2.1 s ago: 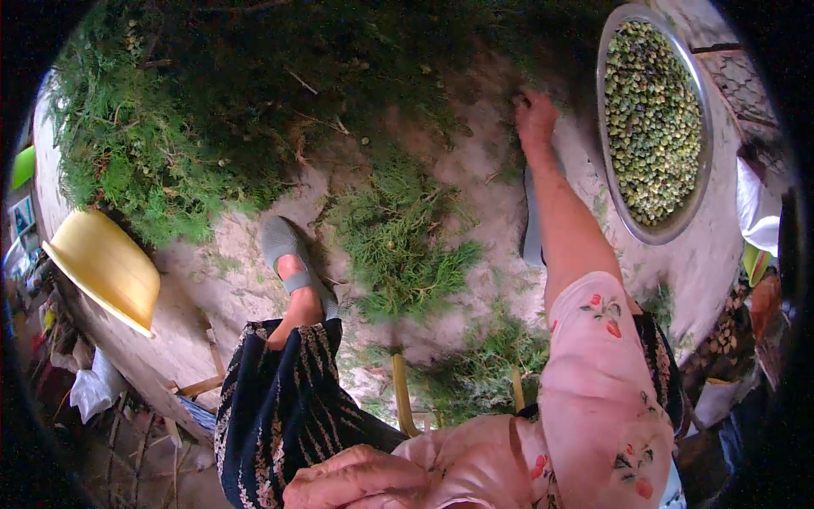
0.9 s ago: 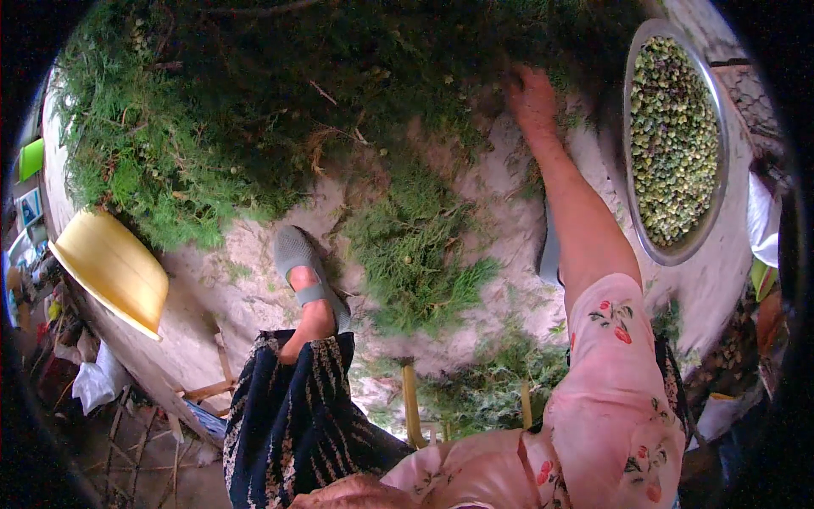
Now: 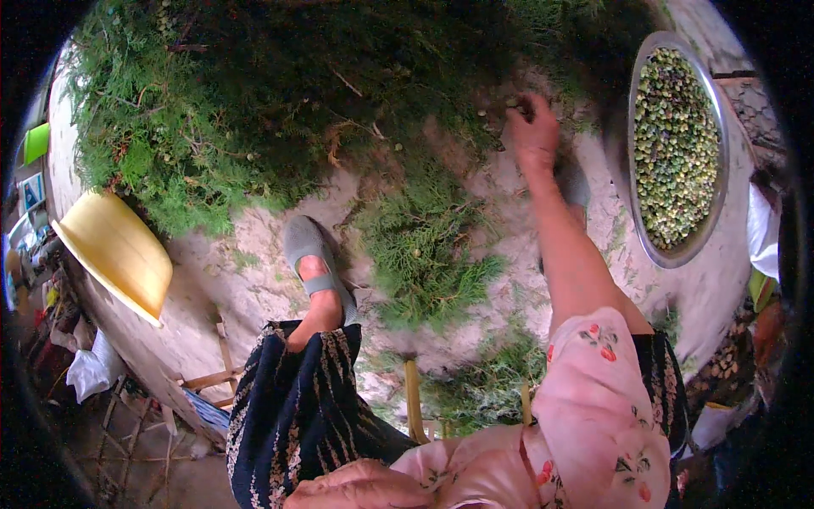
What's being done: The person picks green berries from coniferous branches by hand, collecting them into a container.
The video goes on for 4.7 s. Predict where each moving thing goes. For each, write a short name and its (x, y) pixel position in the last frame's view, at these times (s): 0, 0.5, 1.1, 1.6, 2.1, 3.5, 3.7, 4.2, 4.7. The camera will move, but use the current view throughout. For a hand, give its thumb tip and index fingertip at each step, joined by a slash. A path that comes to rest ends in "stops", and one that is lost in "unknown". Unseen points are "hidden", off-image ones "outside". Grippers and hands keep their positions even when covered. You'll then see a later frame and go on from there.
green conifer branch: (422, 248) (422, 248) (422, 248) (422, 248) (422, 248) (413, 267) (416, 271) (438, 472) outside
left hand: outside/(426, 493) outside/(420, 504) outside/(422, 494) outside/(420, 503) outside/(430, 496) (262, 465)/(276, 424) (241, 461)/(256, 418) (392, 454)/(369, 388) outside/(390, 493)
right hand: (508, 112)/(517, 93) (536, 104)/(539, 87) (495, 86)/(495, 72) (667, 108)/(686, 102) (463, 127)/(459, 113) (460, 234)/(468, 221) (482, 235)/(501, 236) (528, 327)/(536, 348) outside/(437, 501)

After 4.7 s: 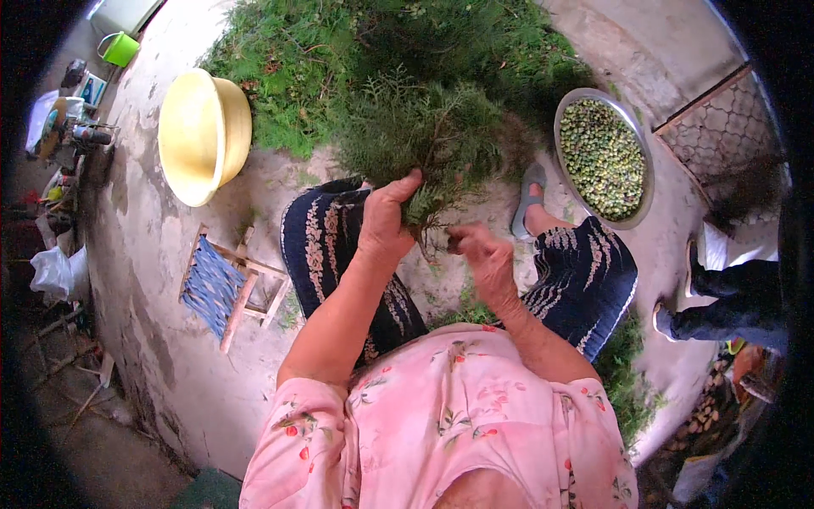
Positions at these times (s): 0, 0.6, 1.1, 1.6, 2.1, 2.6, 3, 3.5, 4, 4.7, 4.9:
green conifer branch: (422, 140) (522, 217) (567, 203) (477, 211) (455, 212) (445, 234) (458, 268) (451, 281) (449, 269) (488, 263) (513, 253)
left hand: (419, 169)/(435, 162) (460, 236)/(466, 220) (430, 206)/(416, 183) (445, 223)/(445, 205) (441, 205)/(439, 196) (436, 204)/(437, 203) (452, 210)/(457, 202) (454, 210)/(461, 210) (459, 213)/(444, 229) (474, 227)/(475, 226) (465, 232)/(466, 225)
right hand: (448, 254)/(451, 230) (547, 173)/(523, 159) (513, 215)/(506, 180) (455, 228)/(451, 201) (459, 240)/(451, 219) (556, 190)/(554, 177) (479, 218)/(478, 195) (473, 213)/(470, 207) (527, 188)/(520, 183) (483, 220)/(485, 212) (467, 227)/(466, 216)

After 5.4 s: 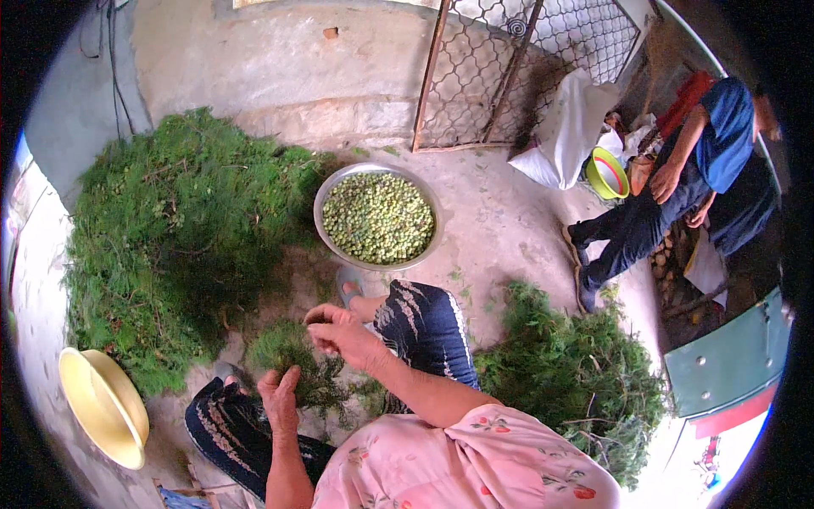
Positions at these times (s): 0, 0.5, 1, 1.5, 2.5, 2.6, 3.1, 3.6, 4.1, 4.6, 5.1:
green conifer branch: (303, 366) (306, 386) (308, 378) (293, 371) (287, 364) (289, 366) (285, 367) (280, 364) (275, 375) (263, 373) (256, 366)
left hand: (294, 370)/(293, 374) (297, 377)/(297, 382) (289, 365)/(290, 382) (259, 358)/(266, 356) (296, 374)/(293, 365) (298, 373)/(295, 363) (277, 371)/(277, 361) (261, 366)/(271, 364) (265, 372)/(273, 366) (232, 385)/(237, 367) (249, 374)/(257, 359)
right hand: (311, 326)/(308, 325) (295, 369)/(298, 362) (337, 305)/(330, 304) (315, 372)/(305, 345) (301, 354)/(294, 341) (303, 361)/(298, 348) (343, 268)/(334, 269) (286, 354)/(280, 349) (277, 355)/(276, 360) (284, 364)/(286, 355) (293, 374)/(278, 363)

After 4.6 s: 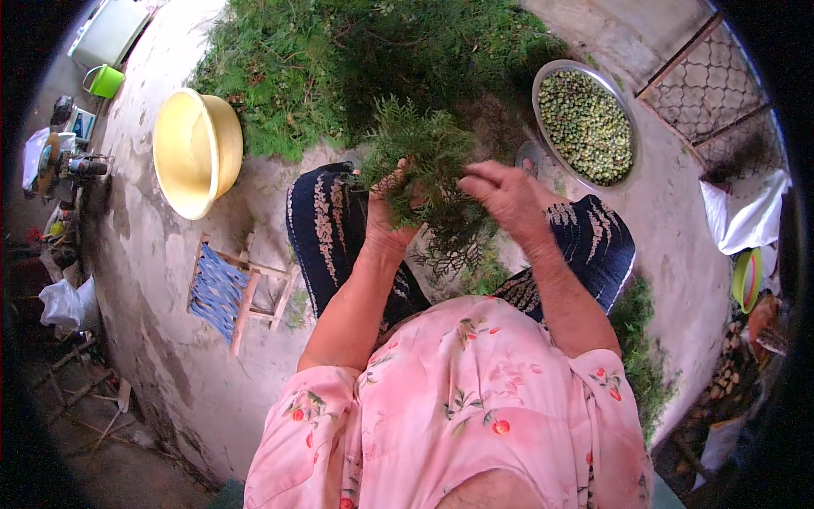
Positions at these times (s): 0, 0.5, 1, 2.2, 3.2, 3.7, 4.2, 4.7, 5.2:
green conifer branch: (430, 178) (425, 168) (409, 164) (435, 179) (429, 184) (461, 162) (450, 176) (462, 188) (455, 189)
left hand: (384, 171)/(402, 157) (409, 172)/(426, 163) (422, 170)/(431, 166) (401, 159)/(422, 145) (371, 160)/(389, 154) (452, 177)/(448, 181) (438, 209)/(438, 181) (454, 210)/(466, 192) (450, 201)/(457, 198)
right hand: (464, 183)/(468, 177) (462, 199)/(456, 178) (470, 178)/(467, 164) (544, 131)/(530, 126) (490, 224)/(488, 193) (492, 216)/(487, 199) (499, 224)/(501, 211) (465, 161)/(462, 151) (483, 145)/(494, 137)

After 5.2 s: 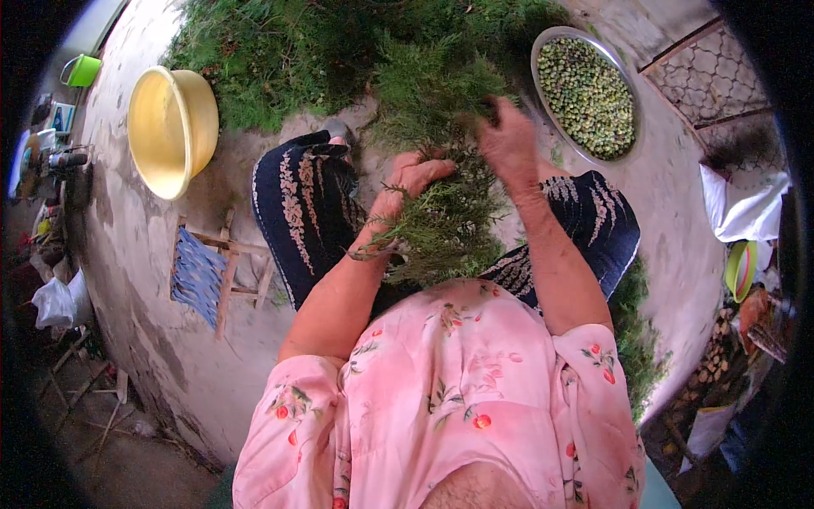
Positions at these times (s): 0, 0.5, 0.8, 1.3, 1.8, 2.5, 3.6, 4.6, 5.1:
green conifer branch: (443, 159) (440, 155) (439, 148) (432, 160) (426, 165) (410, 157) stops
left hand: (438, 172)/(445, 168) (442, 172)/(445, 155) (435, 160)/(438, 142) (424, 164)/(434, 158) (435, 161)/(446, 143) (428, 140)/(439, 146) (428, 141)/(443, 153) (404, 139)/(422, 138) (391, 135)/(411, 118)
right hand: (476, 111)/(488, 102) (461, 102)/(461, 94) (494, 127)/(496, 100) (482, 131)/(475, 128) (454, 144)/(462, 159) (456, 174)/(461, 171) (472, 157)/(468, 151) (475, 151)/(468, 142) (548, 122)/(537, 113)

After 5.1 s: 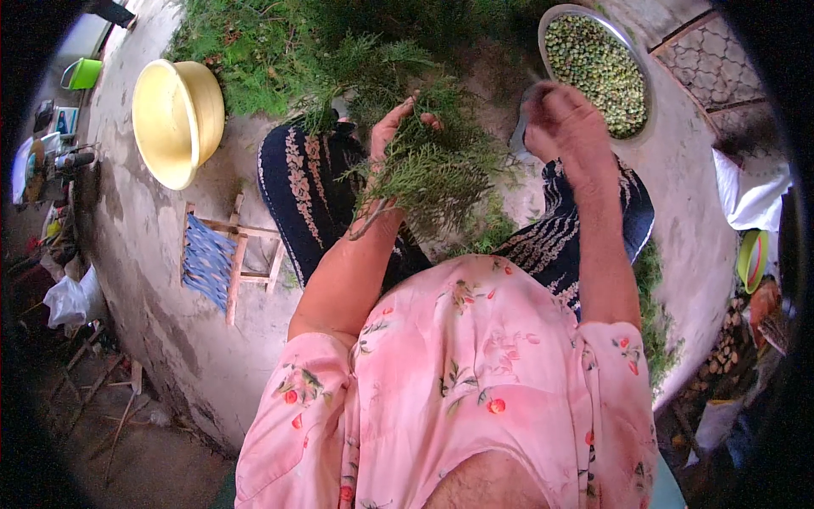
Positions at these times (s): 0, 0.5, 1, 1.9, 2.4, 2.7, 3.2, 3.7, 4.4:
green conifer branch: (417, 134) (404, 120) (471, 112) (442, 123) (448, 127) (545, 103) (710, 380) hidden hidden
left hand: (396, 110)/(416, 92) (416, 109)/(435, 112) (459, 117)/(440, 108) (420, 101)/(426, 94) (370, 90)/(371, 83) (339, 94)/(331, 86) (347, 74)/(339, 67) (299, 6)/(295, 7) (276, 29)/(285, 25)
right hand: (558, 95)/(547, 86) (449, 167)/(451, 136) (531, 109)/(530, 107) (521, 138)/(524, 118) (543, 140)/(542, 117) (614, 118)/(610, 112) (722, 343)/(720, 342) (723, 268)/(729, 268) (390, 138)/(379, 126)

